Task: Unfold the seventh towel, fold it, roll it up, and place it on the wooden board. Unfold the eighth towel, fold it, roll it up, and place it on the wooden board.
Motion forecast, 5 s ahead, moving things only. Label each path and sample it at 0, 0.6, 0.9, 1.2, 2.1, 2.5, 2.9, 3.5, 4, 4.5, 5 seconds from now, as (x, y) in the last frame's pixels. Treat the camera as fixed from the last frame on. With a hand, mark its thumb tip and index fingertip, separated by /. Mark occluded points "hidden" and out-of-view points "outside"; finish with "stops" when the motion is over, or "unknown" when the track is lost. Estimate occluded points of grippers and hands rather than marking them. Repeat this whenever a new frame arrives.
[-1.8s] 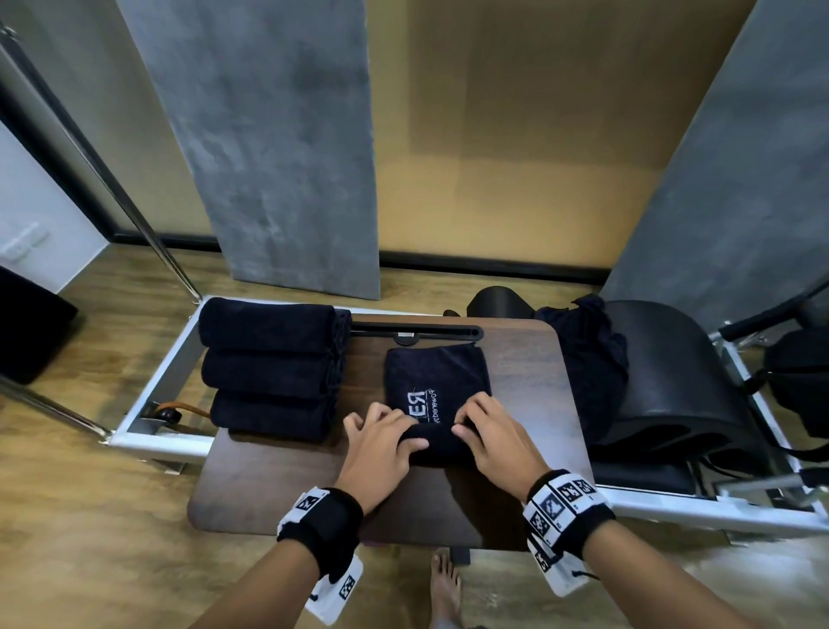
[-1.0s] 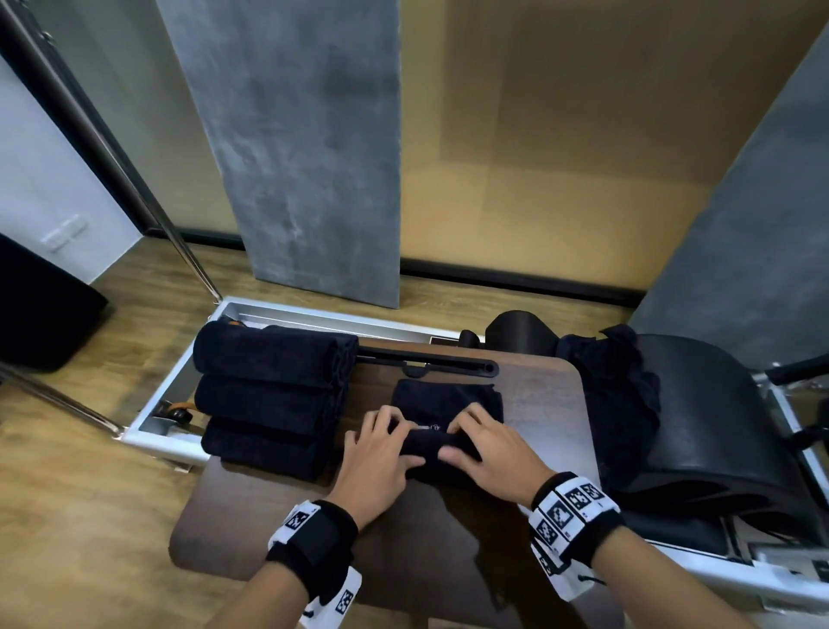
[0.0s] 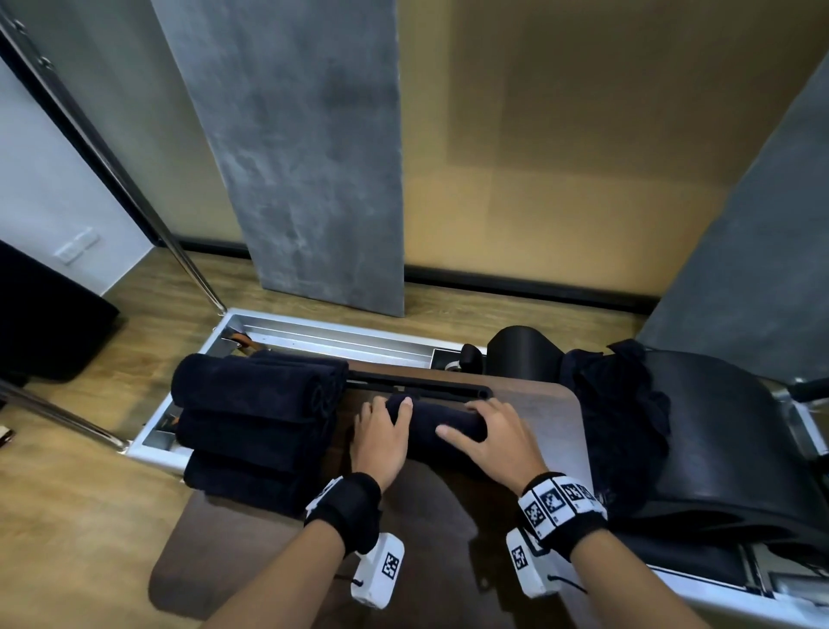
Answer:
dark navy towel with white logo: (435, 429) (445, 463) (448, 489) (413, 530) (270, 519) (278, 513) (276, 513) (264, 519) (246, 501) stops
left hand: (405, 401)/(392, 407) (401, 421)/(399, 431) (398, 455)/(392, 466) (346, 502)/(341, 507) (171, 494)/(173, 501) (172, 503)/(189, 514) (167, 501)/(181, 523) (142, 531)/(144, 522) (278, 548)/(273, 576) (551, 505)/(543, 519) (654, 416)/(656, 424)
right hand: (445, 425)/(464, 411) (445, 461)/(477, 462) (443, 505)/(467, 486) (394, 546)/(428, 508) (263, 530)/(252, 572) (284, 530)/(293, 548) (273, 527)/(289, 531) (260, 555)/(306, 531) (349, 571)/(341, 575) (607, 512)/(598, 516) (683, 452)/(671, 454)

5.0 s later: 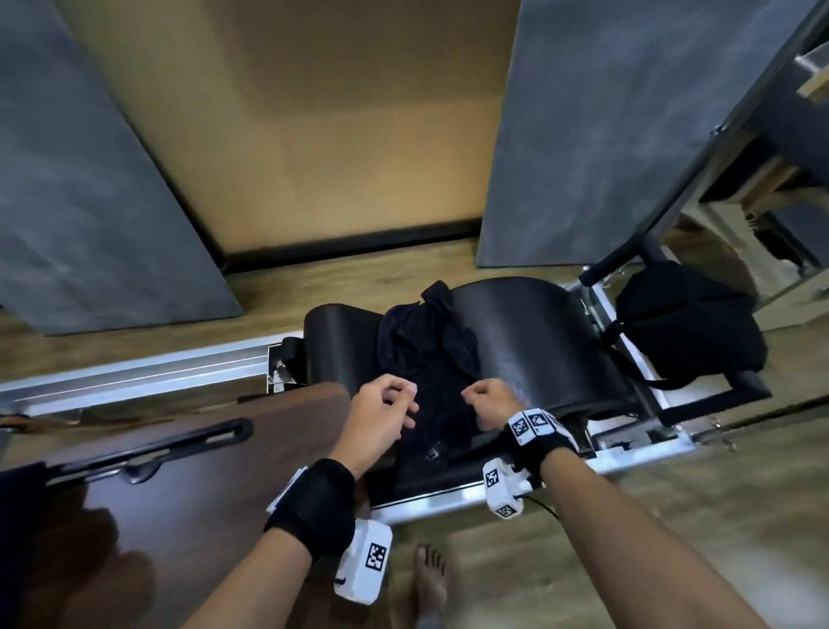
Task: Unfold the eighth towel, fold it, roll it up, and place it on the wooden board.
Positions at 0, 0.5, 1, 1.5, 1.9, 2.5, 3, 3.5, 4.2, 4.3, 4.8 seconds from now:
dark navy towel with white logo: (430, 370) (434, 356) (475, 365) (552, 608) outside hidden hidden outside outside outside outside
left hand: (409, 389)/(414, 396) (427, 355)/(432, 362) (461, 355)/(449, 325) (489, 508)/(481, 514) outside unknown
right hand: (468, 397)/(461, 401) (473, 363)/(468, 353) (491, 300)/(480, 273) (768, 543)/(771, 493) outside unknown

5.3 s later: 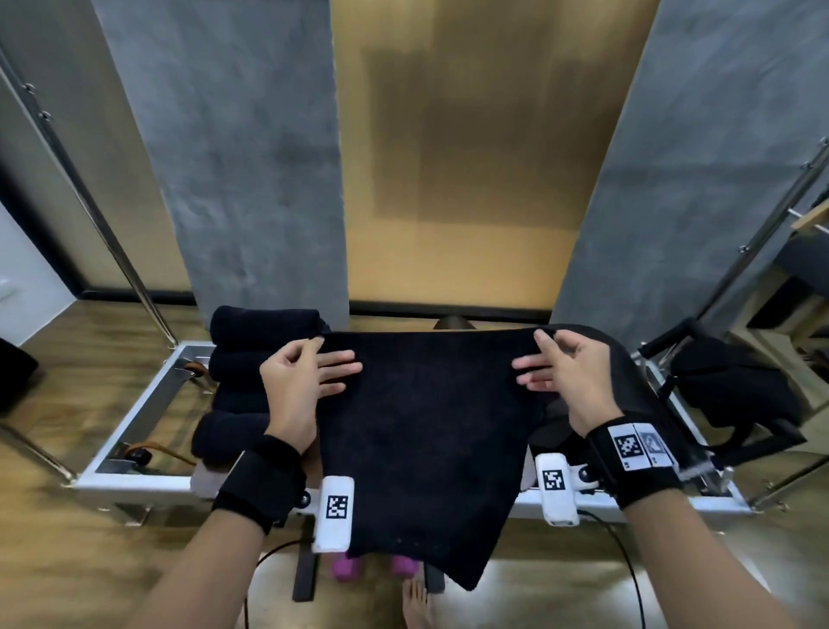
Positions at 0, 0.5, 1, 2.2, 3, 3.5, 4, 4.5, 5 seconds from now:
dark navy towel with white logo: (427, 444) (427, 402) (424, 399) (424, 425) (424, 412) (425, 412) (421, 410) (419, 404) (426, 371)
left hand: (318, 340)/(326, 346) (350, 329)/(355, 331) (361, 335)/(353, 328) (363, 460)/(364, 470) (382, 396)/(376, 394) (358, 418)/(353, 409) (385, 508)/(376, 459) (357, 449)/(363, 448) (359, 340)/(359, 340)
right hand: (537, 332)/(544, 351) (493, 329)/(497, 332) (477, 331)/(481, 323) (497, 469)/(502, 473) (472, 397)/(478, 394) (494, 412)/(503, 407) (474, 485)/(480, 469) (496, 477)/(489, 472) (505, 341)/(501, 337)

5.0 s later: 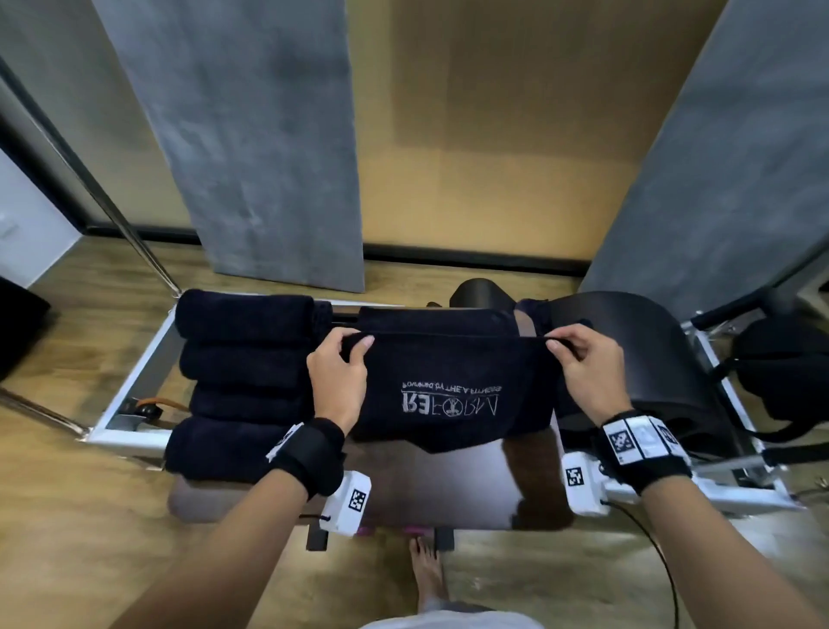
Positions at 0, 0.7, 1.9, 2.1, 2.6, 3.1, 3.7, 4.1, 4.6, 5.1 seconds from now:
dark navy towel with white logo: (447, 380) (445, 366) (446, 349) (444, 362) (455, 416) (459, 426) (454, 294) (438, 414) (444, 442) (441, 438)
left hand: (363, 337)/(364, 336) (367, 314)/(365, 315) (331, 296)/(319, 295) (288, 285)/(276, 291) (254, 304)/(254, 303) (249, 286)/(250, 287) (288, 258)/(293, 258) (336, 429)/(331, 459) (398, 416)/(386, 427) (441, 399)/(435, 354)
right hand: (552, 344)/(548, 339) (506, 313)/(504, 311) (590, 293)/(598, 296) (613, 299)/(620, 306) (664, 297)/(656, 307) (700, 281)/(691, 298) (632, 247)/(624, 248) (546, 461)/(540, 469) (539, 422)/(537, 429) (516, 374)/(501, 364)

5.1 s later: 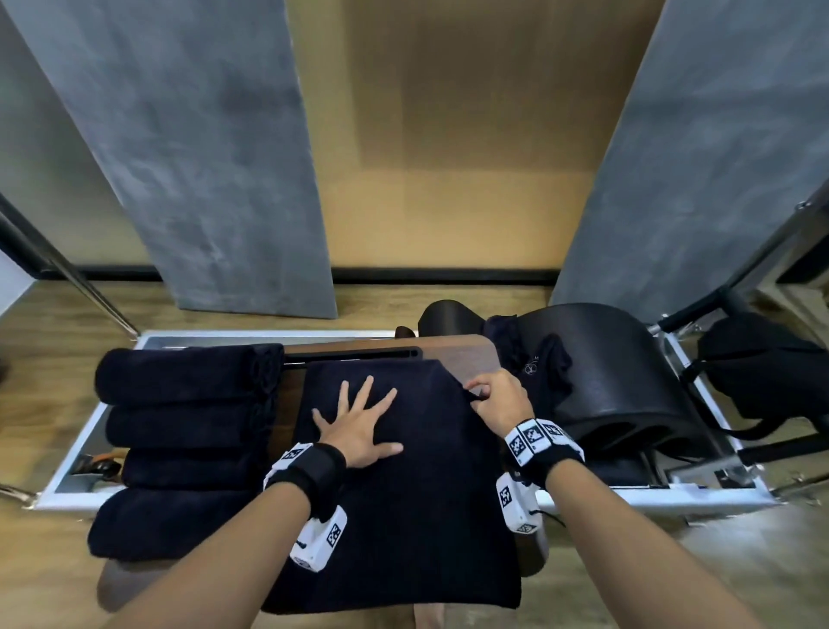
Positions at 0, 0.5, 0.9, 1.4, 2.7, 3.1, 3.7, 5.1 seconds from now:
dark navy towel with white logo: (404, 482) (408, 478) (410, 477) (410, 479) (390, 512) (406, 458) (405, 451) (398, 480)
left hand: (402, 440)/(395, 391) (400, 449)/(394, 388) (401, 450)/(394, 387) (392, 440)/(380, 397) (302, 517)/(289, 531) (320, 397)/(322, 397) (402, 434)/(393, 447) (341, 570)/(350, 565)
right hand: (478, 406)/(462, 396) (464, 370)/(477, 395) (468, 372)/(481, 383) (491, 377)/(490, 385) (498, 517)/(501, 516) (494, 405)/(493, 406) (467, 418)/(459, 416) (419, 600)/(413, 549)

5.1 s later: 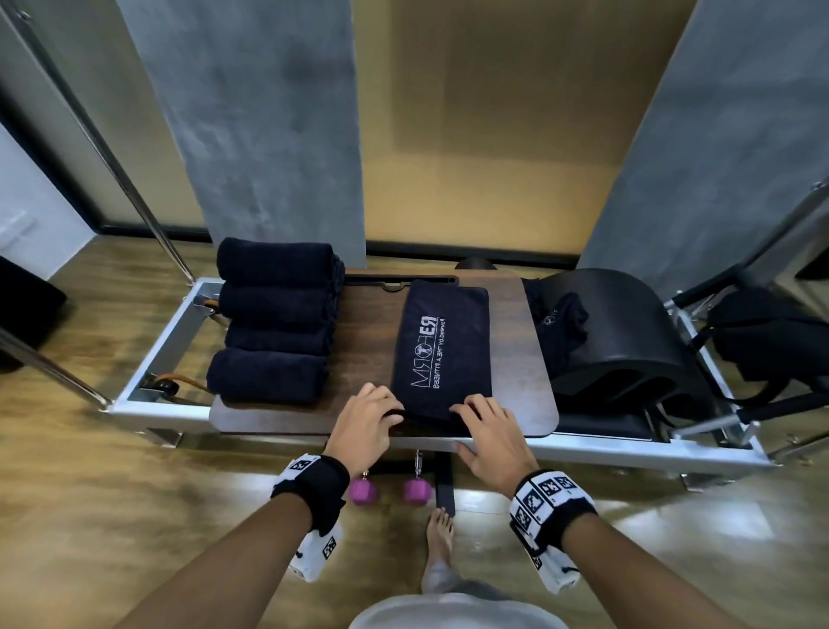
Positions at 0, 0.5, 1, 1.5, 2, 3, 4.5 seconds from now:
dark navy towel with white logo: (443, 355) (443, 354) (446, 353) (446, 346) (447, 341) (449, 325) (459, 299)
left hand: (396, 414)/(402, 414) (401, 390)/(391, 387) (410, 390)/(392, 385) (436, 393)/(421, 379) (417, 369)/(425, 375) (439, 347)/(430, 337) (439, 275)/(417, 292)
right hand: (455, 443)/(452, 409) (478, 408)/(469, 405) (452, 426)/(447, 412) (459, 395)/(449, 392) (440, 393)/(444, 371) (451, 352)/(452, 342) (477, 282)/(489, 295)

